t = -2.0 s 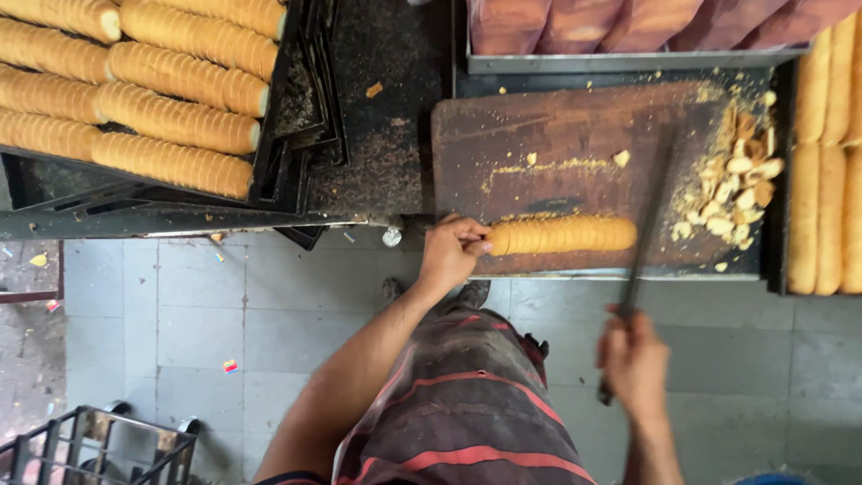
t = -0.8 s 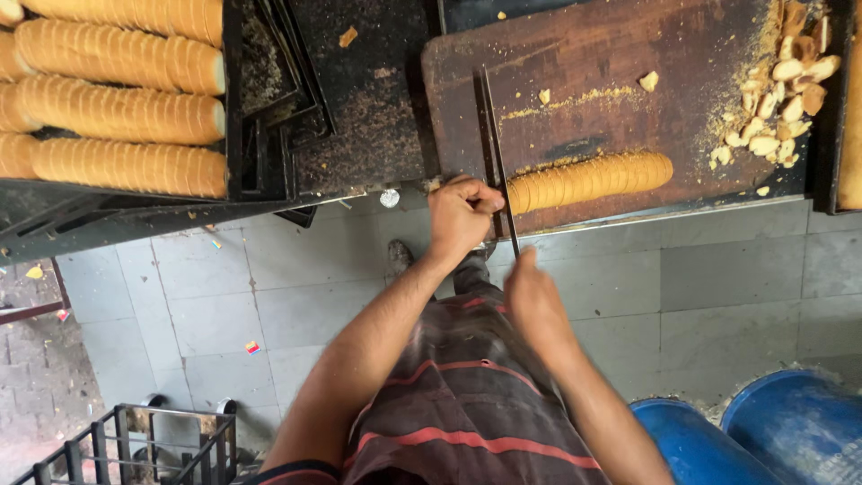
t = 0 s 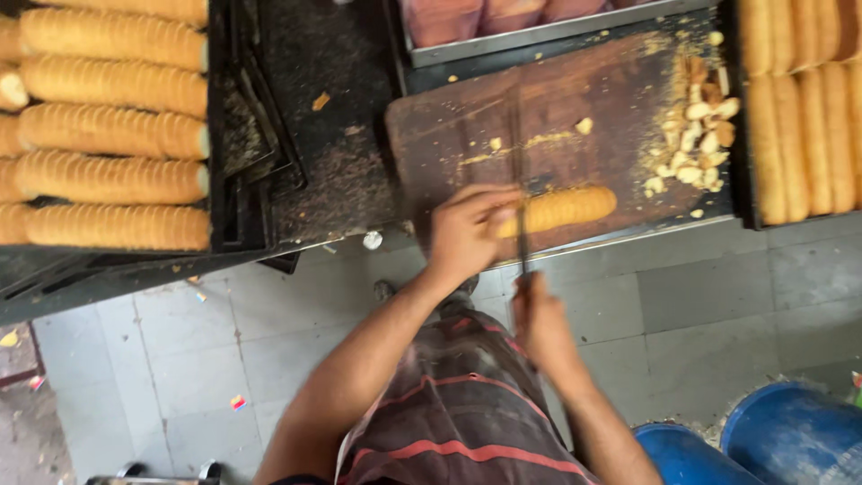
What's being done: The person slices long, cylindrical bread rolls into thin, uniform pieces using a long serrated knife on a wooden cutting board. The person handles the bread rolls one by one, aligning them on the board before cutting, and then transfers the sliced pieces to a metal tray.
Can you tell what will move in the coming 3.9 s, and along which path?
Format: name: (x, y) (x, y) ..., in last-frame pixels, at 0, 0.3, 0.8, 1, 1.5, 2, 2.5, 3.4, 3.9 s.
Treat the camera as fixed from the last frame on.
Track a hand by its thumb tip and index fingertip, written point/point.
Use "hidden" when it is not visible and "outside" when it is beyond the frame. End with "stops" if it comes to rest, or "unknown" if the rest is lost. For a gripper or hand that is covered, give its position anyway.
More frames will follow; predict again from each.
long serrated knife: (521, 222) (686, 147) (648, 117) (615, 158) stops
sliced bread roll: (555, 210) (555, 205) (543, 205) (545, 205) (446, 159) outside outside hidden hidden
left hand: (509, 209)/(516, 192) (540, 201)/(538, 152) (500, 241)/(490, 193) (512, 235)/(503, 192) (393, 174)/(395, 133) outside outside (586, 289)/(609, 210) (413, 220)/(399, 187)
right hand: (521, 292)/(527, 285) (664, 223)/(672, 228) (626, 198)/(651, 151) (586, 225)/(584, 173) (492, 179)/(482, 124) outside outside (538, 171)/(477, 156) (684, 227)/(692, 216)

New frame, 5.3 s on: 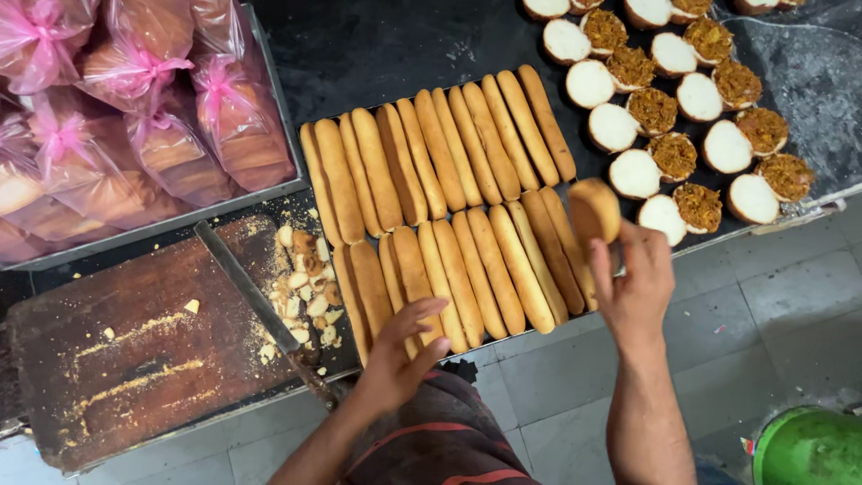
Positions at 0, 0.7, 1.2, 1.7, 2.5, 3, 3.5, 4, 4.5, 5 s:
long serrated knife: (269, 321) (269, 321) (269, 321) (269, 321) (269, 321) (269, 321) (269, 321) (269, 321) (330, 311) (176, 460)
long bread roll: (594, 222) (339, 341) (323, 370) (256, 415) outside outside outside (180, 429) outside outside
long bread roll: (548, 121) (550, 125) (556, 117) (454, 215) (92, 479) (127, 469) (177, 414) (153, 419) outside outside
left hand: (442, 343)/(440, 306) (322, 332)/(353, 311) (313, 364)/(339, 327) (251, 409)/(295, 322) outside/(110, 457) (1, 479)/(43, 434) outside (183, 408)/(193, 380) outside/(110, 466) outside
right hand: (593, 242)/(611, 226) (567, 189)/(565, 145) (568, 137)/(573, 126) (489, 263)/(487, 233) outside/(123, 472) outside/(155, 467) (166, 470)/(179, 402) outside/(162, 422) (350, 378)/(364, 348) outside/(205, 482)

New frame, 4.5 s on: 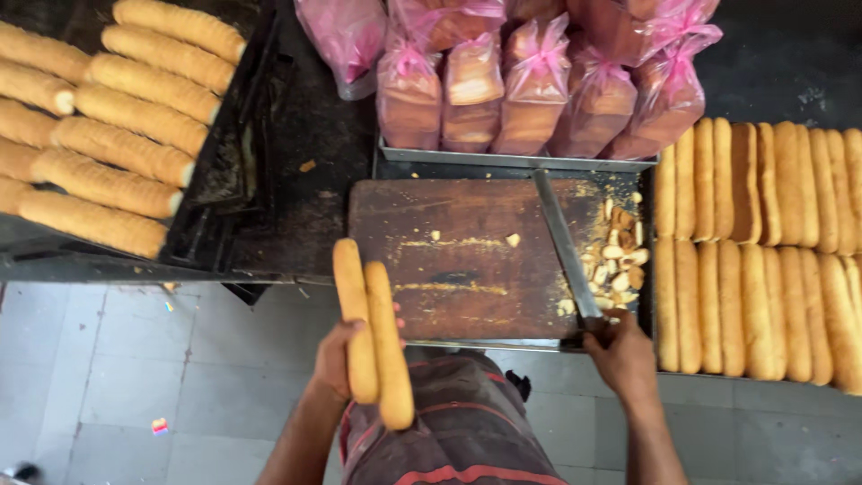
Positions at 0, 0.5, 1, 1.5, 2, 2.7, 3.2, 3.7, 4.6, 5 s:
long serrated knife: (574, 269) (392, 332) (602, 290) (598, 303) (539, 313) (540, 307) (520, 272) (515, 292) (521, 318) (518, 289)
long bread roll: (388, 345) (320, 352) (433, 328) (465, 293) (472, 307) (471, 306) (456, 296) stops
long bread roll: (356, 321) (283, 341) (422, 301) (464, 251) (468, 276) (473, 273) (456, 264) stops
left hand: (359, 325)/(394, 307) (287, 344)/(322, 309) (434, 323)/(444, 281) (466, 270)/(480, 237) (473, 329)/(481, 264) (464, 325)/(428, 259) (512, 275)/(505, 254) stops
right hand: (588, 336)/(610, 315) (437, 396)/(431, 361) (587, 342)/(603, 318) (586, 370)/(597, 343) (540, 379)/(545, 354) (541, 370)/(550, 354) (517, 349)/(523, 356) (507, 370)/(515, 371) (517, 391)/(526, 394) (518, 356)/(526, 359)

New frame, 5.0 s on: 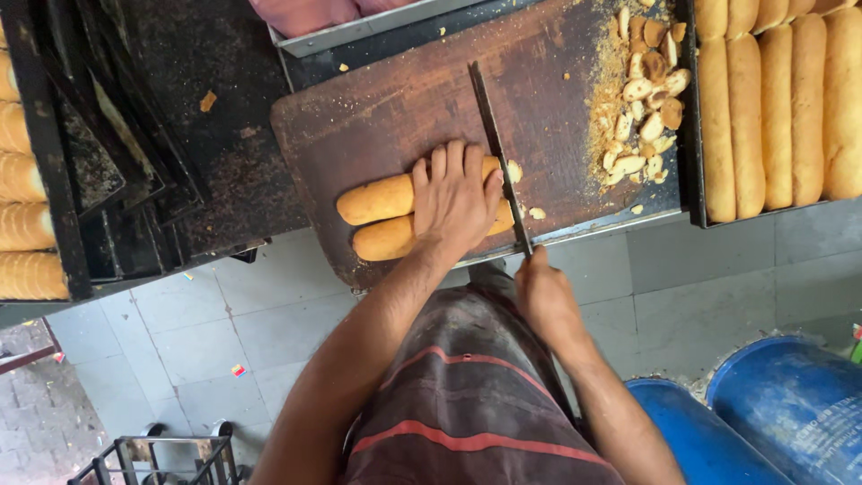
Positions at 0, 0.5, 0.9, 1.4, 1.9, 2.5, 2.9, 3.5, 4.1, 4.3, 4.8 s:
long serrated knife: (508, 189) (497, 168) (507, 211) (504, 207) (501, 214) (503, 173) (494, 178) (507, 234) (504, 233) (495, 201) (485, 170)
left hand: (500, 177)/(480, 151) (489, 172)/(477, 151) (489, 172)/(477, 151) (487, 168)/(477, 149) (486, 172)/(476, 156) (480, 172)/(472, 154) (482, 176)/(473, 159) (481, 173)/(471, 158) stops
right hand: (525, 261)/(536, 261) (513, 264)/(524, 265) (513, 297)/(526, 290) (513, 287)/(524, 282) (511, 298)/(523, 296) (516, 263)/(530, 263) (507, 279)/(520, 274) (515, 317)/(530, 310) (509, 312)/(524, 302) (503, 293)/(518, 285) (498, 257)/(511, 253)

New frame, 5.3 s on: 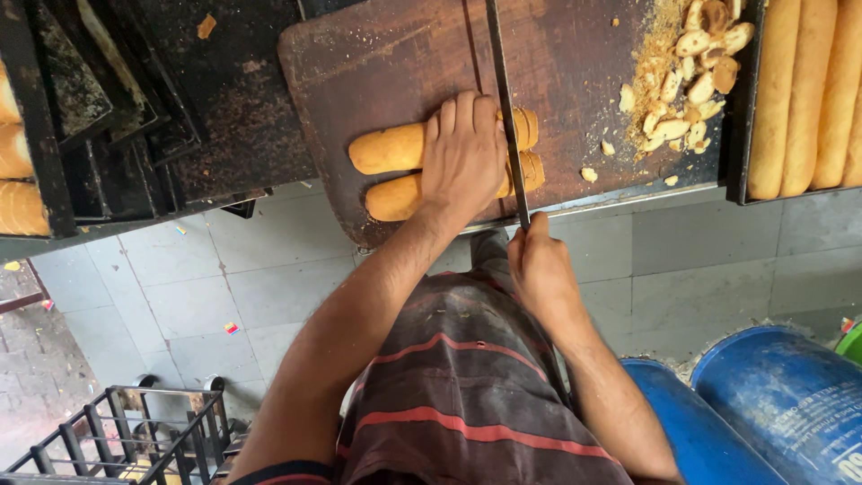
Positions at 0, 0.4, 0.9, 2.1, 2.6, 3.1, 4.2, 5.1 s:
long serrated knife: (510, 135) (513, 152) (503, 138) (505, 154) (507, 133) (506, 147) (496, 142) (510, 184)
right hand: (516, 233)/(530, 234) (512, 249)/(526, 240) (506, 243)/(520, 234) (511, 245)/(528, 240) (513, 230)/(526, 228) (506, 251)/(522, 238) (500, 250)/(517, 237) (513, 282)/(531, 274)

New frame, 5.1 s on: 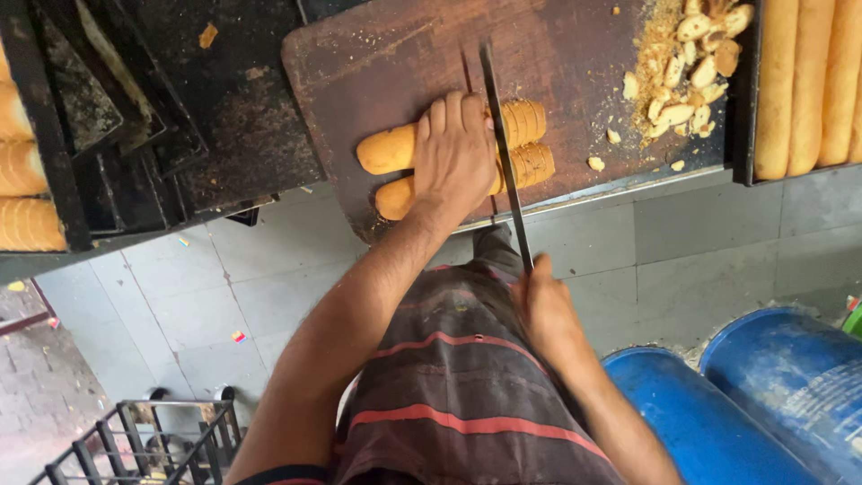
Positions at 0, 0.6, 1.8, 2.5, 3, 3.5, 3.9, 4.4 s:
long serrated knife: (509, 182) (505, 165) (502, 135) (488, 123) (485, 127) (494, 132) (491, 145) (492, 152)
right hand: (516, 279)/(533, 271) (510, 261)/(523, 251) (513, 225)/(528, 225) (496, 228)/(511, 212) (494, 232)/(507, 217) (507, 227)/(520, 222) (501, 242)/(517, 237) (498, 256)/(515, 245)

